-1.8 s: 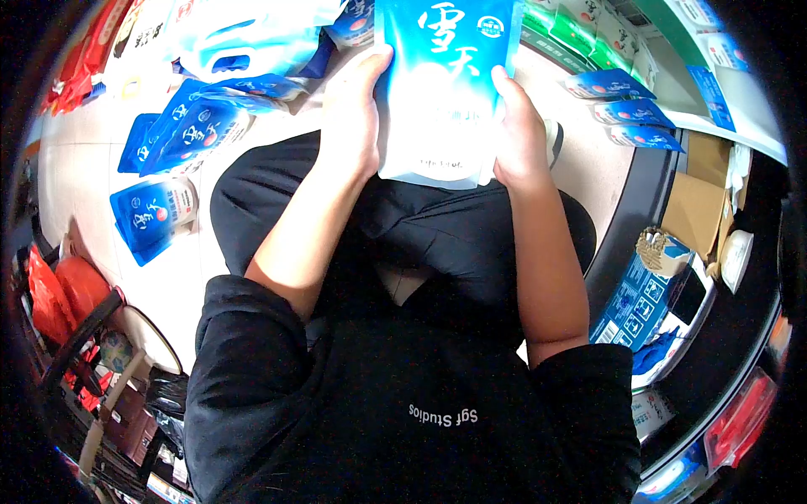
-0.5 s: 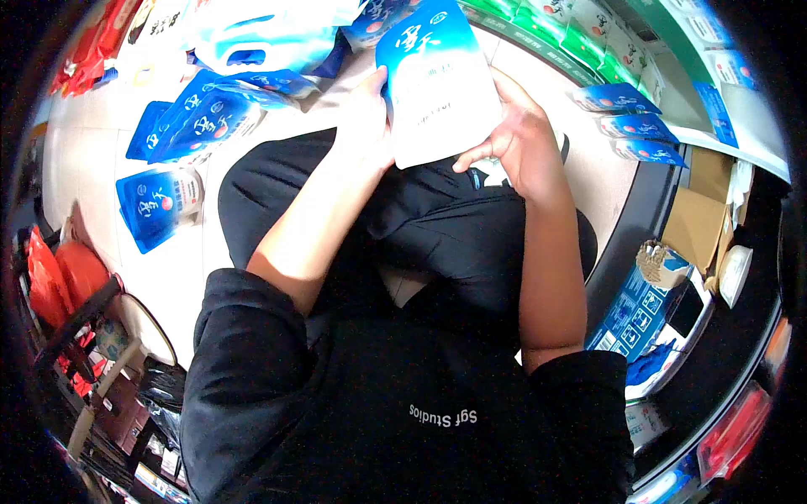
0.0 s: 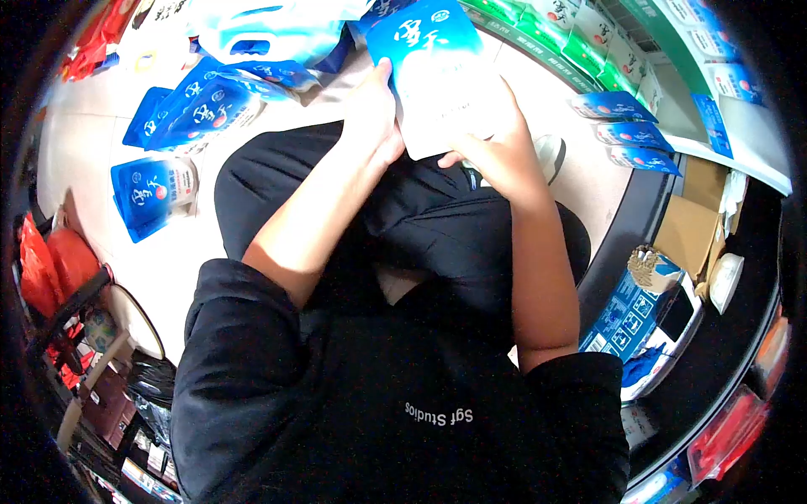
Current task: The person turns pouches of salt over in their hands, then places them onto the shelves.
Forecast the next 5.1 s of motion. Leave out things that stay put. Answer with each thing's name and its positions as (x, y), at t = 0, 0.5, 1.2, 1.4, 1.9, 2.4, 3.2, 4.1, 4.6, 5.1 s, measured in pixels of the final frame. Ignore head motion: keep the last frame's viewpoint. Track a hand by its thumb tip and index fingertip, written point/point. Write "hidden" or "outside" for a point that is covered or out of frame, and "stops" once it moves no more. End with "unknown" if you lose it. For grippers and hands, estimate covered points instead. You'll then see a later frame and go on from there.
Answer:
blue and white salt pouch: (436, 76) (444, 63) (444, 69) (443, 67) (450, 69) (434, 63) (439, 70) (430, 54) (434, 42) (451, 54)
left hand: (388, 60)/(415, 58) (412, 43)/(416, 38) (410, 51)/(406, 43) (409, 53)/(404, 39) (405, 42)/(389, 19) (400, 32)/(383, 10) (374, 30)/(408, 26) (365, 30)/(401, 20) (372, 37)/(401, 29) (387, 47)/(427, 43)
right hand: (449, 126)/(465, 72) (478, 109)/(472, 85) (492, 108)/(481, 91) (495, 108)/(487, 89) (505, 114)/(484, 94) (490, 109)/(466, 89) (462, 111)/(454, 104) (454, 123)/(461, 97) (459, 114)/(464, 95) (482, 103)/(498, 82)

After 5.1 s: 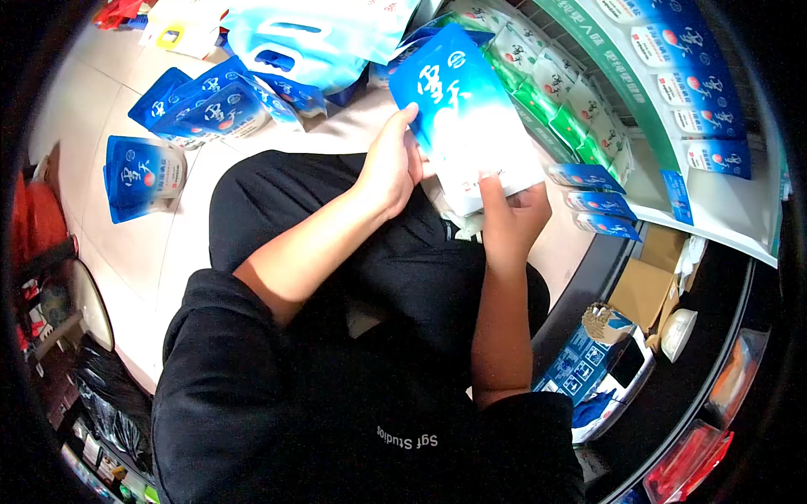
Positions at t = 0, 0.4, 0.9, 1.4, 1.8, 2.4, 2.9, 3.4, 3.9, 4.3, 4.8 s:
blue and white salt pouch: (464, 120) (465, 154) (446, 151) (447, 150) (431, 141) (462, 130) (469, 127) stops
left hand: (412, 101)/(443, 104) (422, 123)/(458, 134) (421, 126)/(474, 131) (417, 123)/(474, 127) (428, 106)/(481, 117) (406, 90)/(445, 93) (408, 97)/(454, 103) (410, 102)/(449, 103) unknown
right hand: (482, 168)/(497, 151) (465, 190)/(483, 155) (485, 203)/(496, 155) (447, 194)/(469, 140) (472, 178)/(455, 172) (474, 180)/(472, 161) (479, 173)/(478, 159) stops

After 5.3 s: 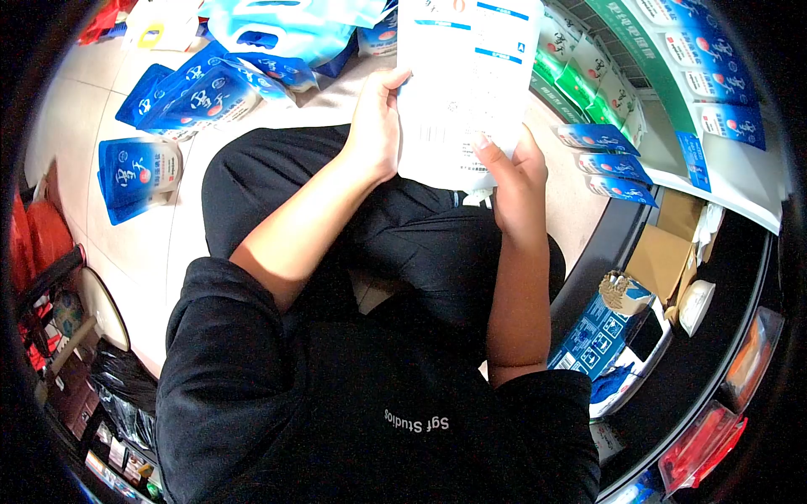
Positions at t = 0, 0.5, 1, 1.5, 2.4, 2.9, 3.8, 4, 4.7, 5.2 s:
right hand: (479, 135)/(479, 117) (479, 136)/(479, 117) (482, 134)/(479, 116) (479, 136)/(478, 117) (489, 167)/(481, 119) (467, 171)/(473, 122) (456, 182)/(475, 119) (452, 187)/(476, 117) (454, 172)/(476, 108) (456, 169)/(479, 107)

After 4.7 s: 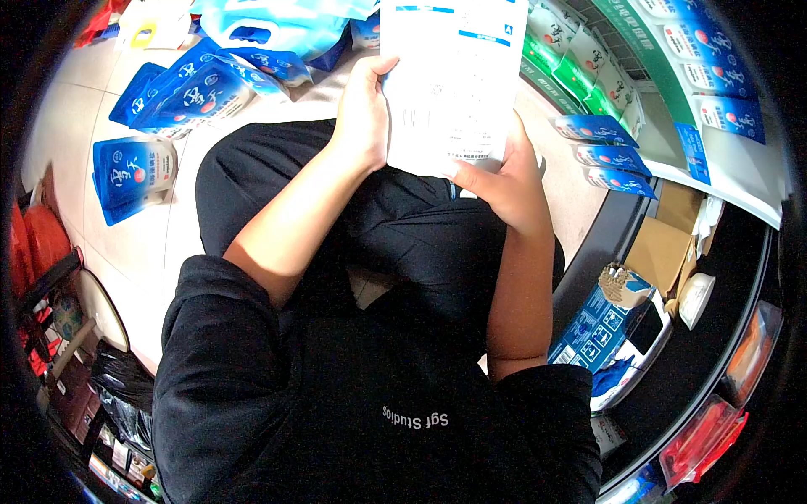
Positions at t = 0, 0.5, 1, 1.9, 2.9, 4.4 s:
blue and white salt pouch: (450, 72) (450, 72) (471, 74) (437, 97) (457, 86) hidden
right hand: (450, 163)/(472, 98) (452, 160)/(475, 97) (470, 136)/(488, 93) (436, 152)/(445, 107) (504, 108)/(486, 92) (703, 35)/(689, 12)

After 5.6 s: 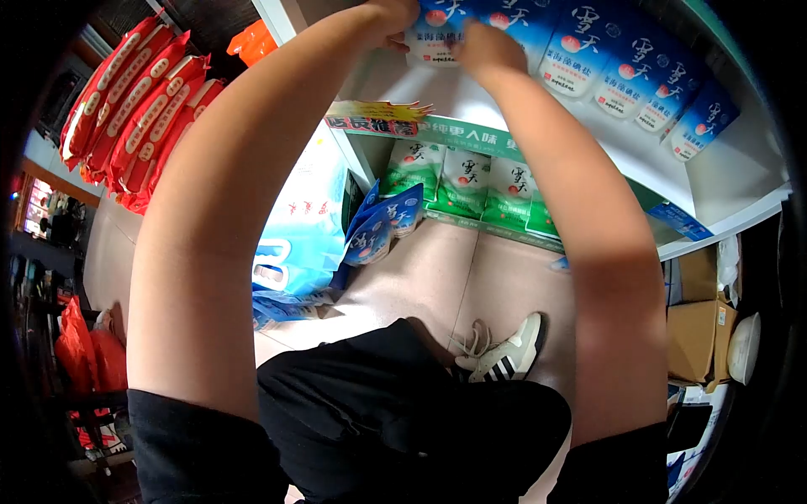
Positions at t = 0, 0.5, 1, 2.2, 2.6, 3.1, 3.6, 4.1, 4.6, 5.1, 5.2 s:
blue and white salt pouch: (440, 23) (449, 16) (433, 60) hidden hidden hidden hidden hidden hidden hidden hidden
blue and white salt pouch: (630, 292) (630, 292) (630, 292) (630, 292) (629, 298) (617, 332) (466, 327) (418, 317) (413, 323) (423, 326) (422, 326)
left hand: (413, 14)/(415, 30) (437, 28)/(433, 33) (395, 21)/(404, 10) (617, 311)/(623, 290) (623, 316)/(626, 282) (603, 368)/(604, 345) (447, 381)/(452, 358) (386, 343)/(402, 334) (373, 336)/(394, 336) (362, 338)/(390, 340) (361, 341)/(393, 342)
right hand: (460, 52)/(465, 35) (438, 79)/(429, 48) (477, 56)/(468, 52) (663, 296)/(673, 278) (653, 297)/(653, 287) (679, 364)/(683, 351) (549, 321)/(561, 285) (426, 361)/(419, 361) (406, 388)/(408, 370) (438, 350)/(424, 350) (443, 347)/(426, 349)

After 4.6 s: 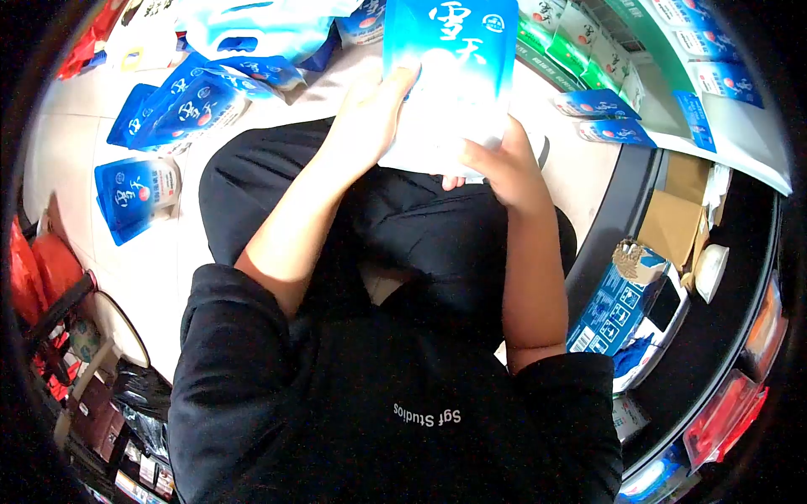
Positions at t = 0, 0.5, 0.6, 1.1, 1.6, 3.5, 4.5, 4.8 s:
left hand: (418, 68)/(431, 84) (402, 68)/(426, 86) stops
right hand: (453, 142)/(448, 126) (499, 100)/(465, 108) (507, 98)/(467, 107) (515, 95)/(470, 105) (516, 94)/(470, 107) (503, 95)/(464, 105) stops

